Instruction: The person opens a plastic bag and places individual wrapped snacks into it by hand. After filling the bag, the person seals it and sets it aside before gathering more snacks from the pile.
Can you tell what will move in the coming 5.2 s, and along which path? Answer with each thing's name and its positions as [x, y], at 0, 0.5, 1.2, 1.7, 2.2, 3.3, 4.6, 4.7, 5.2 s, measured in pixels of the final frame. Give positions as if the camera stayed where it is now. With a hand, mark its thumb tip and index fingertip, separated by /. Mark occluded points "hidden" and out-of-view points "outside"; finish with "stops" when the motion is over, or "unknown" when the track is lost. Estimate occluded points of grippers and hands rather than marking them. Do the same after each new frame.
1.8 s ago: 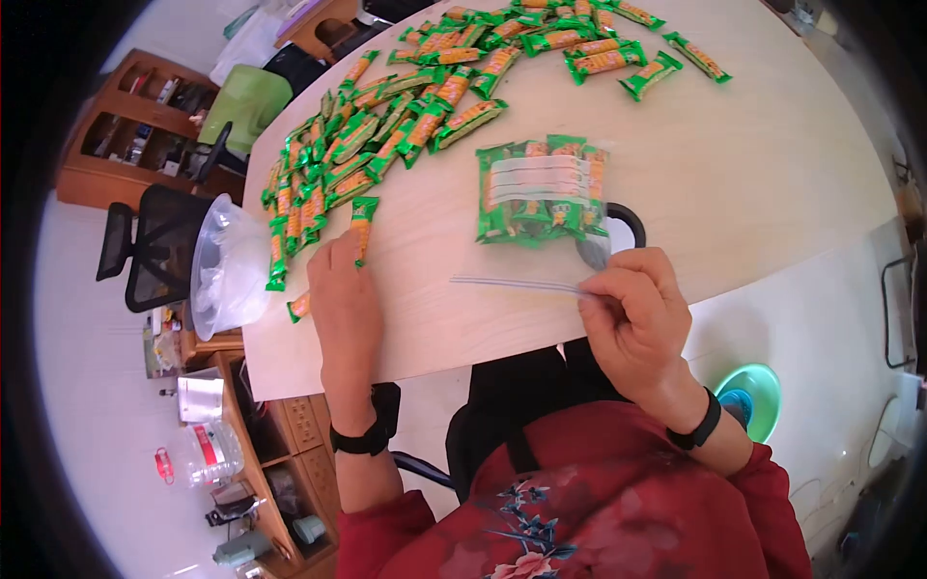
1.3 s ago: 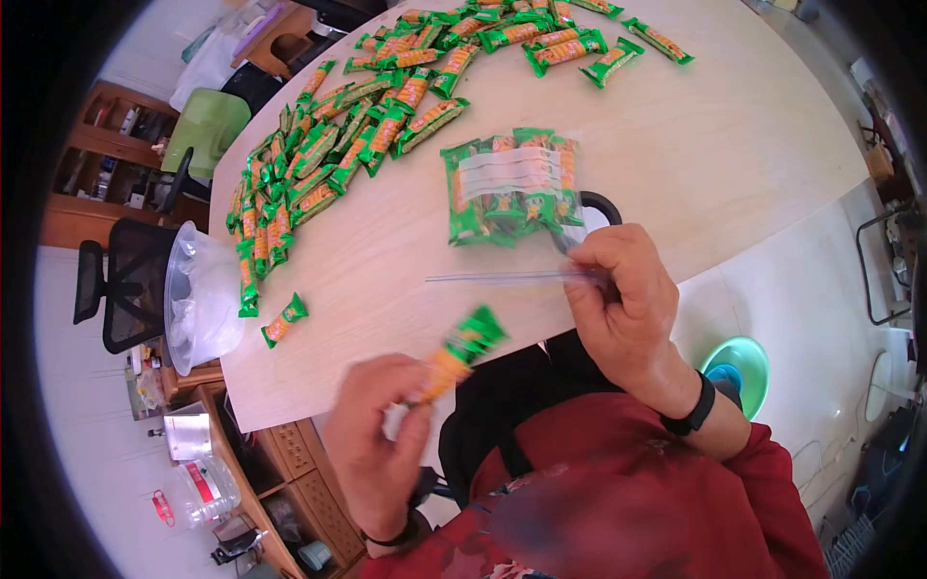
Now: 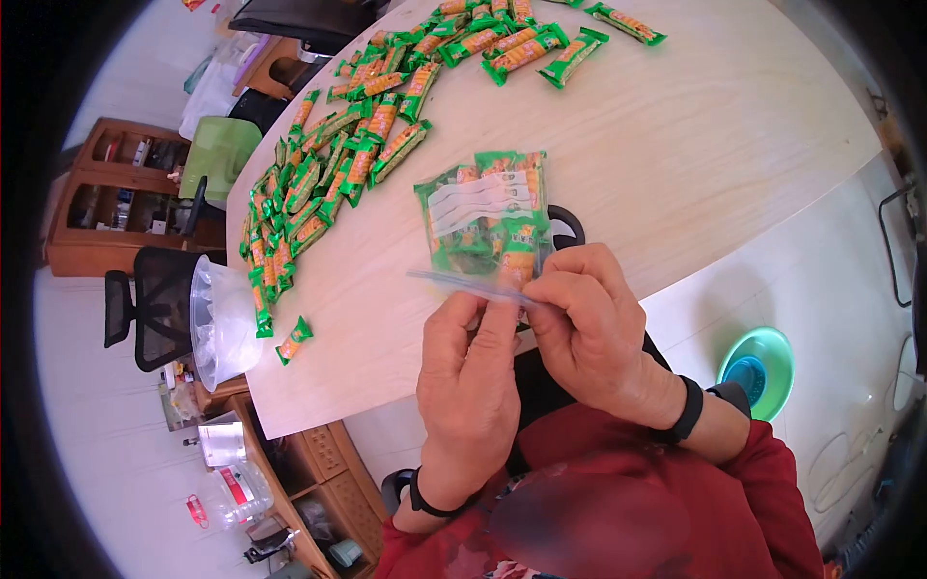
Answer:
clear zip bag full of snacks: [484, 226] [496, 218] [488, 241] [482, 438] [509, 518] [438, 553] [477, 557] [477, 558] [481, 524]
green and orange wrapped snack: [517, 256] [529, 236] [527, 231] hidden hidden hidden hidden hidden hidden
left hand: [513, 331]/[514, 294] [498, 281]/[497, 219] [443, 313]/[445, 264] [433, 483]/[416, 469] [469, 538]/[462, 529] outside outside outside [405, 559]/[382, 564]
right hand: [528, 303]/[531, 282] [537, 307]/[538, 285] [577, 297]/[568, 286] [553, 477]/[501, 474] [545, 529]/[508, 509] outside/[430, 527] outside outside outside/[473, 553]

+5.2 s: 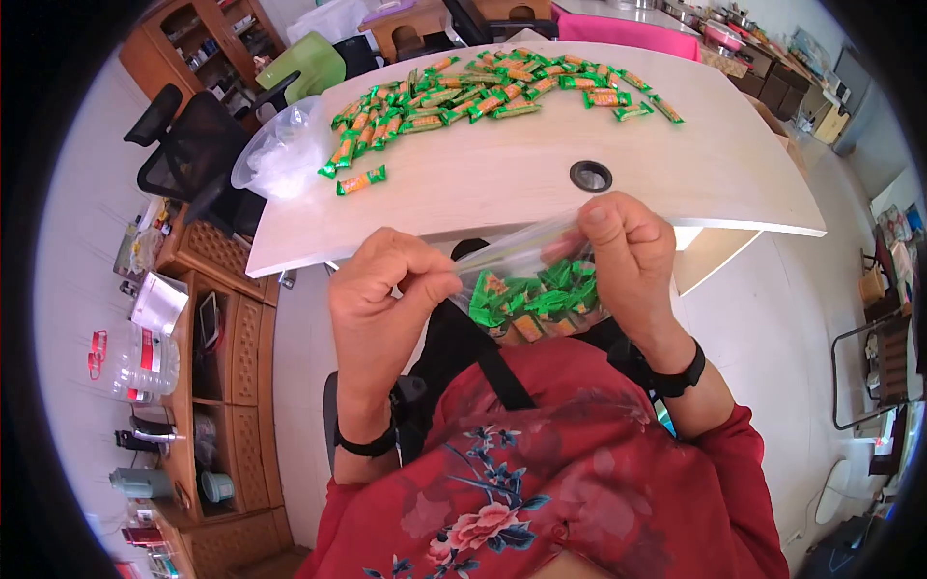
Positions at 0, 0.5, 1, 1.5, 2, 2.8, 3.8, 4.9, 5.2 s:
clear zip bag full of snacks: [532, 285] [507, 324] [529, 331] [578, 300] [637, 234] [720, 151] [648, 120] stops
pile of green and orange wrapped snacks: [456, 96] [456, 96] [456, 96] [456, 96] [456, 96] [483, 101] [441, 108] [462, 145] [453, 132]
left hand: [453, 290]/[436, 274] [521, 294]/[510, 278] [502, 326]/[497, 322] [502, 314]/[497, 310] [568, 205]/[555, 192] [652, 109]/[636, 89] [548, 110]/[545, 87] [361, 119]/[356, 109] [300, 134]/[288, 132]
right hand: [584, 206]/[564, 235] [509, 279]/[526, 282] [550, 285]/[571, 290] [626, 235]/[634, 247] [721, 164]/[702, 184] [752, 170]/[745, 166] [691, 79]/[697, 100] [473, 67]/[484, 69] [471, 48]/[478, 56]

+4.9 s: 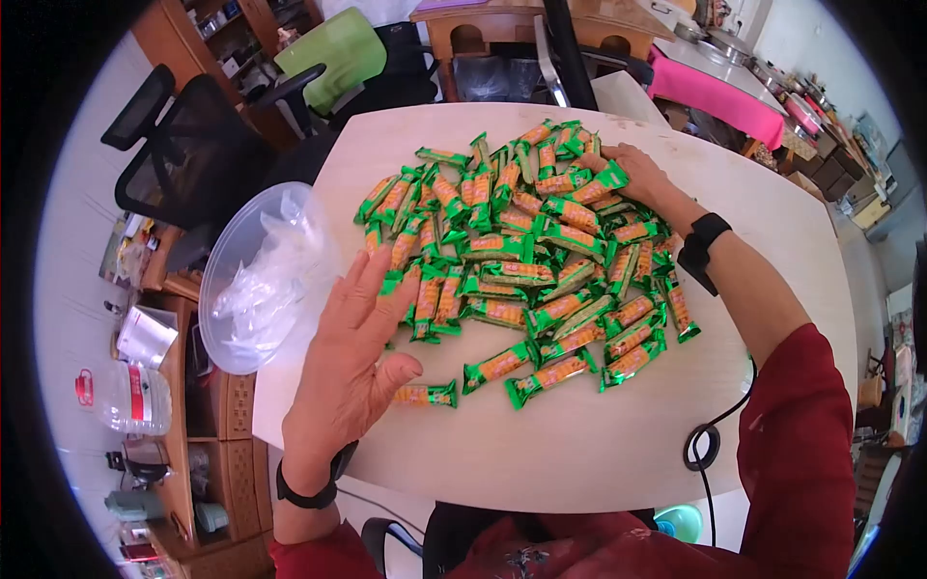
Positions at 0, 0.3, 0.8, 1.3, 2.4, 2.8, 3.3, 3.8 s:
second clear zip bag: hidden hidden hidden hidden [607, 529] [589, 564] [570, 573] [594, 575]
left hand: [425, 362]/[407, 287] [303, 315]/[281, 290] [356, 329]/[350, 319] [380, 407]/[384, 393] [576, 535]/[577, 526] [533, 555]/[526, 551] outside [602, 577]/outside
right hand: [584, 161]/[592, 157] [598, 142]/[594, 142] [695, 245]/[690, 200] [597, 519]/[620, 458] [648, 545]/[645, 446] [670, 536]/[643, 529] [649, 558]/[631, 552] outside/[622, 569]

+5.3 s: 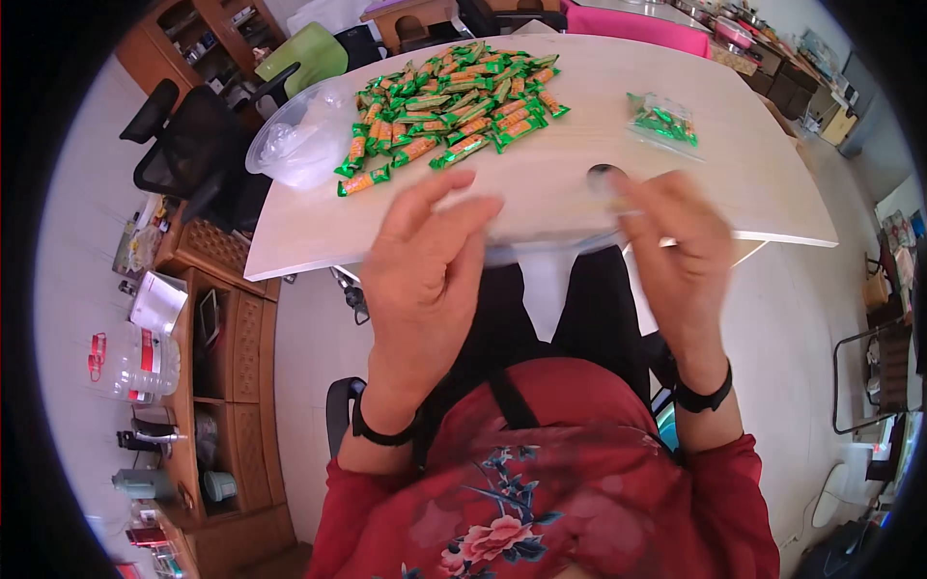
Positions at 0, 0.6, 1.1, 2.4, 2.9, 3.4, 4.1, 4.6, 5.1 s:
second clear zip bag: [550, 214] [560, 180] [544, 188] [545, 184] [535, 188] [533, 192] [534, 190] [544, 187] [552, 190]
green and orange wrapped snack: [459, 151] [462, 156] [550, 247] [520, 160] stops
green and orange wrapped snack: [414, 149] [414, 149] [414, 149] [414, 149] [414, 149] [432, 153] [510, 250] [534, 190] [533, 169]
left hand: [474, 227]/[490, 205] [443, 184]/[449, 175] [525, 287]/[529, 266] [503, 194]/[521, 174] [402, 181]/[401, 158] [420, 167]/[427, 149] [481, 271]/[485, 253] [529, 215]/[522, 181] [539, 177]/[534, 163]
right hand: [620, 211]/[613, 182] [604, 199]/[605, 184] [586, 205]/[588, 192] [572, 231]/[571, 224] stops

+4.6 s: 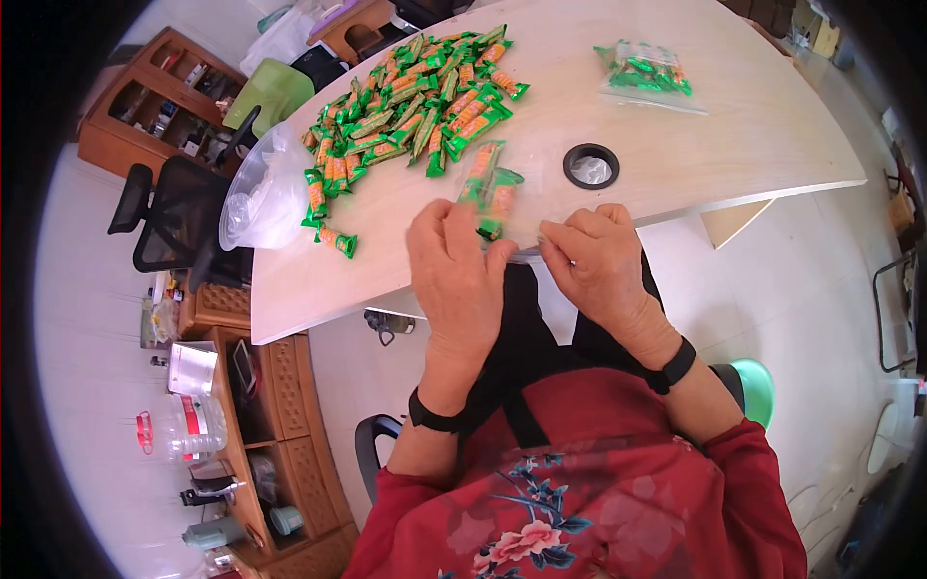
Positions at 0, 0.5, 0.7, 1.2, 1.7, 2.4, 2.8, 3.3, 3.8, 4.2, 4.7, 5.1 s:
second clear zip bag: [507, 200] [520, 198] [522, 196] [515, 198] [495, 200] [498, 196] [502, 192] [521, 193] [524, 190] [500, 190] stops
green and orange wrapped snack: [498, 203] [498, 172] [500, 167] [501, 155] [505, 163] stops
green and orange wrapped snack: [336, 240] [336, 240] [336, 240] [336, 240] [336, 240] [485, 284] [515, 204] [533, 184] [526, 164] stops
green and orange wrapped snack: [436, 149] [436, 149] [436, 149] [436, 149] [436, 149] [436, 149] [436, 149] [436, 149] [436, 149] [438, 143] [440, 258] [520, 255]
left hand: [497, 237]/[475, 204] [504, 183]/[492, 169] [497, 191]/[491, 171] [491, 194]/[503, 160] [411, 248]/[385, 210] [486, 332]/[485, 311] [511, 253]/[517, 222] [517, 218]/[533, 163] [512, 211]/[527, 171] [436, 198]/[442, 166] [425, 305]/[421, 297] [506, 297]/[510, 291]

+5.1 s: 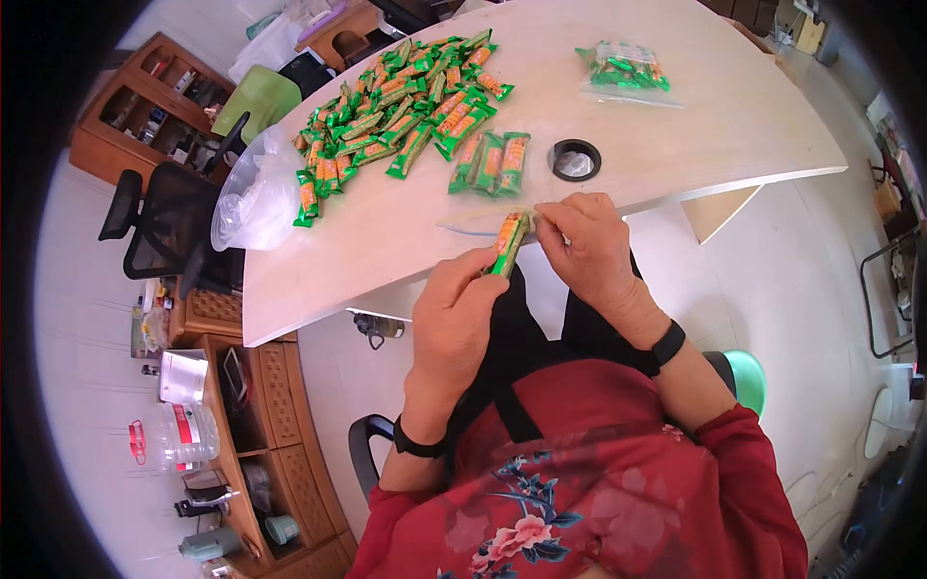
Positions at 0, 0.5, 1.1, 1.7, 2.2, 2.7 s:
second clear zip bag: [490, 184] [505, 170] [522, 165] [502, 178] [497, 181] [497, 184]
green and orange wrapped snack: [508, 243] [538, 196] [547, 162] [540, 163] stops
green and orange wrapped snack: [408, 151] [408, 151] [408, 151] [408, 151] [410, 149] [492, 272]
left hand: [496, 283]/[500, 277] [520, 237]/[535, 203] [533, 193]/[553, 164] [401, 193]/[401, 159] [414, 172]/[403, 150] [473, 311]/[470, 296]
right hand: [542, 223]/[541, 212] [544, 223]/[550, 220] [548, 225]/[556, 223] [545, 221]/[555, 221] [542, 221]/[548, 218] [539, 216]/[548, 214]

